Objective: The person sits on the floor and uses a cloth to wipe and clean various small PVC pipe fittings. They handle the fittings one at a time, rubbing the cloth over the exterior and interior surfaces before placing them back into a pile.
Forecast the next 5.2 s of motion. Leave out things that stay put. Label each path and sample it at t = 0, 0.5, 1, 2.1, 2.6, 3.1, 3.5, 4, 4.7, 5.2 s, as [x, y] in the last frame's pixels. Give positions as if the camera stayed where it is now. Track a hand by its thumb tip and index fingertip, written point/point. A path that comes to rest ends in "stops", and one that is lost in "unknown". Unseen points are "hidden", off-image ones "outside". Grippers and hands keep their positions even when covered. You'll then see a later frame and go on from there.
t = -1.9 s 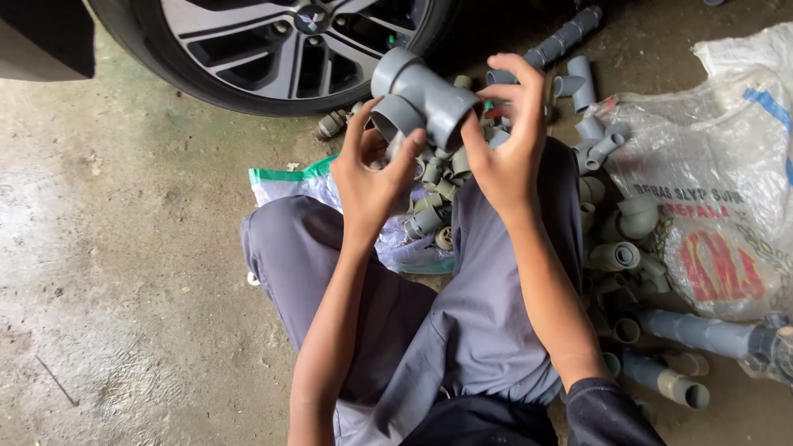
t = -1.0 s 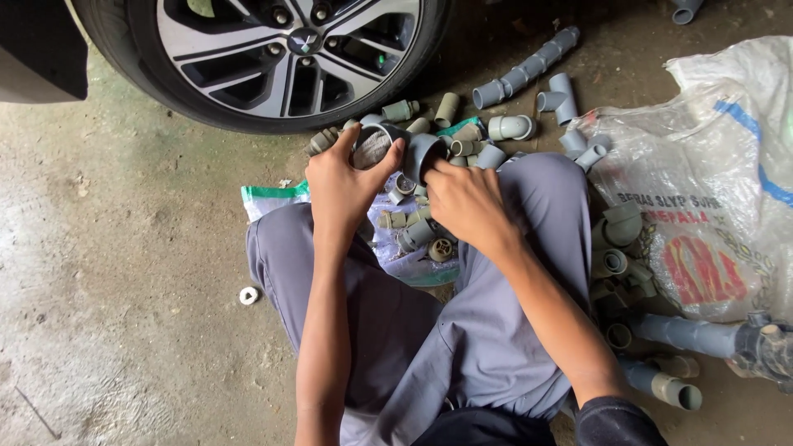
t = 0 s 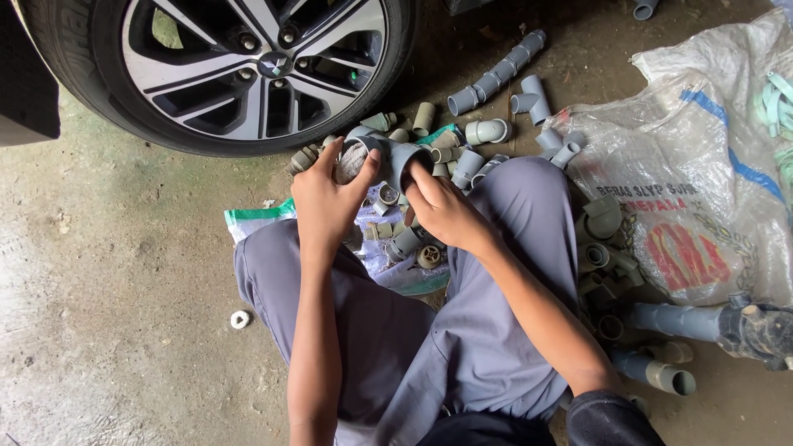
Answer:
large gray PVC tee fitting: [387, 159] [393, 147] [372, 127] [633, 229] [641, 244] [614, 266] [619, 271] stops
beige wiping cloth: [352, 162] [363, 162] [364, 201] hidden hidden [386, 166] [488, 122] [483, 120] [451, 112] [426, 119]
left hand: [377, 153]/[347, 144] [385, 153]/[355, 138] [335, 133]/[336, 120] unknown
right hand: [414, 186]/[406, 191] [416, 175]/[416, 186] [422, 168]/[437, 111] [649, 242]/[689, 213] [649, 246]/[687, 233] [632, 271]/[648, 240] [562, 215]/[547, 171] [493, 129]/[479, 118] [457, 107]/[451, 108] [426, 117]/[428, 103]

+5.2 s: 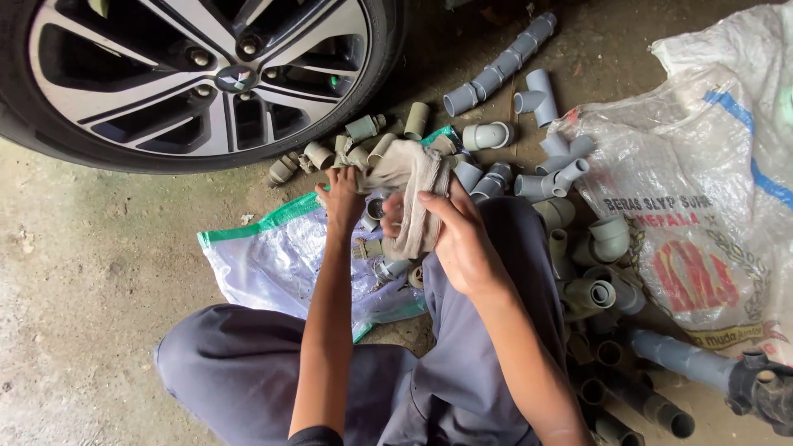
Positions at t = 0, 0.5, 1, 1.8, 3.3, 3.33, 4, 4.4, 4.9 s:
beige wiping cloth: [413, 192] [444, 230] [374, 351] [297, 296] [402, 265] [401, 266] [370, 288] [362, 311] [339, 324]
olive-green PVC coupling: [356, 181] [327, 139] [330, 204] [316, 191] [377, 223] [377, 224] [344, 235] [333, 236] [324, 242]
left hand: [360, 196]/[356, 176] [347, 167]/[321, 138] [340, 276]/[350, 235] [314, 231]/[332, 216] [348, 236]/[352, 208] [348, 236]/[353, 209] [313, 233]/[345, 221] [301, 233]/[335, 220] [288, 255]/[302, 244]
right hand: [412, 198]/[415, 165] [463, 224]/[438, 182] [374, 363]/[332, 234] [275, 313]/[270, 223] [388, 269]/[391, 206] [386, 272]/[392, 209] [405, 260]/[382, 220] [419, 277]/[384, 219] [322, 276]/[314, 252]

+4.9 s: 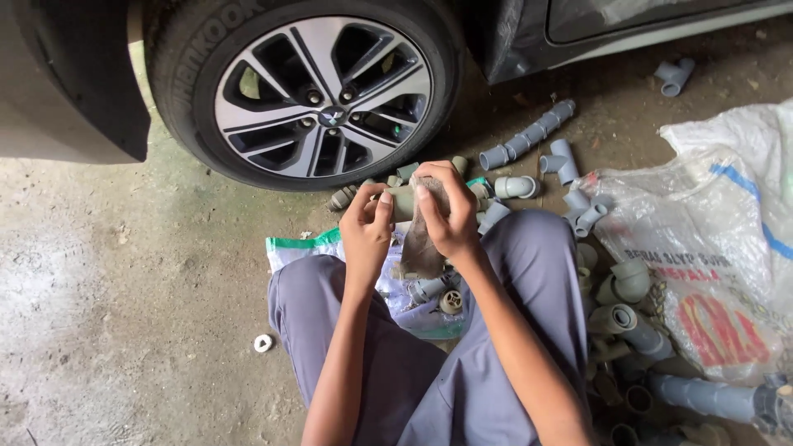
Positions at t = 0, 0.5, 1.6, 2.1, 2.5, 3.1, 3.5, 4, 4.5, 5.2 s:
beige wiping cloth: [425, 225] [425, 226] [445, 203] [442, 210] [444, 200] [451, 211] [456, 194] [460, 195] [450, 189] [424, 205]
olive-green PVC coupling: [403, 203] [405, 207] [428, 189] [429, 194] [429, 190] [434, 197] [437, 187] [433, 186] [411, 193] [403, 209]
left hand: [384, 197]/[393, 193] [407, 221]/[400, 183] [418, 209]/[412, 163] [421, 210]/[426, 175] [429, 206]/[420, 169] [431, 215]/[433, 183] [434, 203]/[425, 177] [411, 185]/[394, 150] [399, 186]/[401, 171] [386, 188]/[389, 163]
right hand: [422, 184]/[416, 175] [429, 170]/[415, 180] [455, 156]/[441, 168] [457, 162]/[443, 171] [462, 162]/[445, 170] [466, 168]/[451, 176] [480, 157]/[475, 144] [485, 164]/[481, 147] [489, 162]/[487, 144] [413, 191]/[410, 177]

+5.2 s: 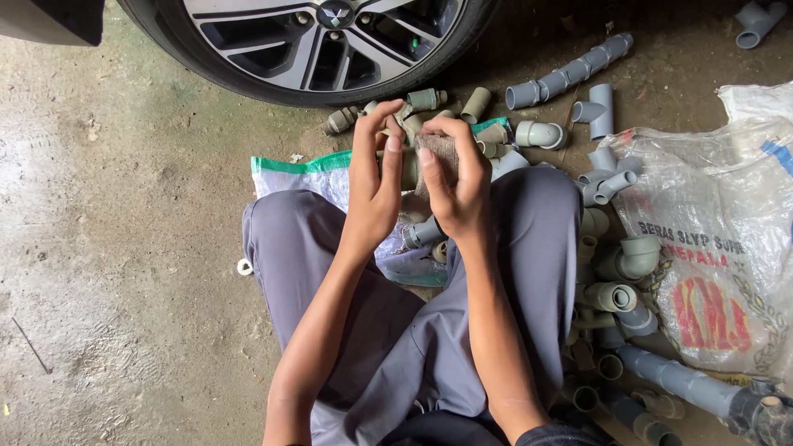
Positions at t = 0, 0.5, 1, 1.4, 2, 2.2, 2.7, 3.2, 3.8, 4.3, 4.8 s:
beige wiping cloth: [436, 167] [440, 192] [433, 167] [423, 183] [439, 178] [447, 180] [467, 166] [487, 159] [488, 165] [454, 154] [460, 153]
olive-green PVC coupling: [408, 168] [424, 164] [410, 160] [407, 156] [422, 158] [433, 156] [450, 148] [459, 150] [421, 98] [436, 108] [439, 102]
left hand: [390, 137]/[398, 102] [443, 163]/[437, 105] [419, 184]/[422, 137] [400, 177]/[392, 134] [415, 182]/[409, 138] [425, 189]/[405, 116] [442, 177]/[432, 108] [449, 171]/[442, 131] [399, 125]/[385, 99] [432, 142]/[406, 108] [434, 137]/[407, 102]
right hand: [424, 148]/[423, 126] [460, 124]/[444, 128] [453, 121]/[436, 122] [455, 124]/[435, 128] [473, 120]/[451, 122] [482, 116]/[461, 117] [500, 112]/[481, 113] [539, 116]/[508, 112] [527, 134]/[520, 136] [457, 129]/[464, 111] [465, 128]/[466, 112]

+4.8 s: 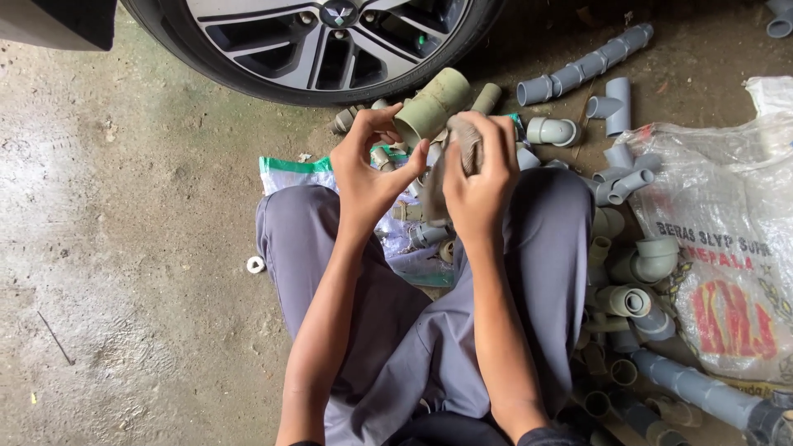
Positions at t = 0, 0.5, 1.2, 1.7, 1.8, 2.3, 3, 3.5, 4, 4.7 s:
beige wiping cloth: [454, 159] [476, 158] [468, 167] [502, 159] [474, 157] [448, 167] [467, 166] [483, 162] [447, 184] [445, 192]
olive-green PVC coupling: [432, 105] [427, 112] [430, 125] [421, 119] [424, 120] [417, 121] [434, 134] [437, 140] [435, 122] [447, 147]
left hand: [428, 142]/[400, 106] [393, 134]/[396, 121] [412, 147]/[393, 120] [394, 137]/[387, 121] [402, 140]/[393, 120] [410, 156]/[382, 120] [418, 167]/[412, 142] [422, 169]/[419, 146] [424, 167]/[399, 135] [413, 170]/[417, 132]
right hand: [459, 133]/[459, 117] [474, 135]/[482, 124] [485, 132]/[490, 130] [497, 137]/[509, 125] [464, 144]/[472, 131] [445, 139]/[452, 134] [469, 140]/[473, 132] [484, 137]/[479, 127] [421, 167]/[422, 161] [471, 164]/[485, 99]

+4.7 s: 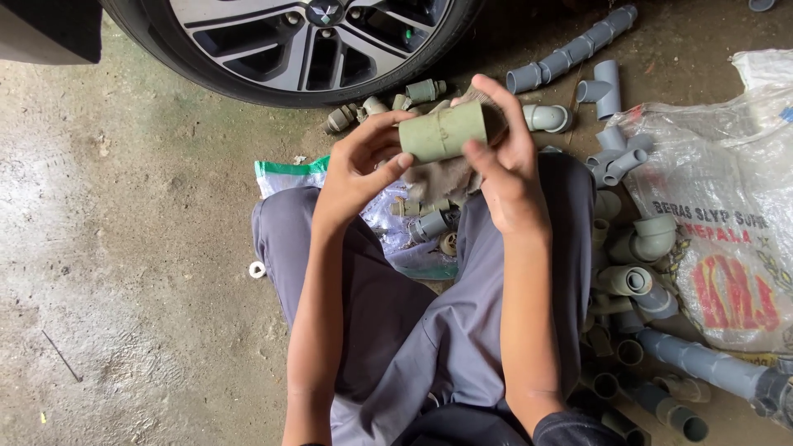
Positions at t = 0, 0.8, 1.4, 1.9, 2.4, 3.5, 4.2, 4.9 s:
beige wiping cloth: [444, 176] [477, 194] [484, 200] [451, 188] [470, 152] [511, 170] [478, 192] [501, 116]
olive-green PVC coupling: [444, 131] [480, 134] [484, 142] [454, 127] [751, 221] hidden hidden hidden
small gray PVC socket: [414, 184] [414, 184] [414, 184] [414, 184] [414, 184] [414, 184] [414, 184] [397, 178]
left hand: [411, 157]/[413, 118] [287, 181]/[297, 170] [291, 175]/[288, 159] [449, 187]/[434, 139] [467, 149]/[457, 135] [490, 164]/[490, 154] unknown
right hand: [468, 144]/[477, 81] [519, 137]/[514, 84] [521, 152]/[518, 84] [482, 139]/[483, 98] [734, 229]/[774, 185] [724, 329]/[735, 309] [498, 118]/[508, 136] [506, 111]/[504, 123]

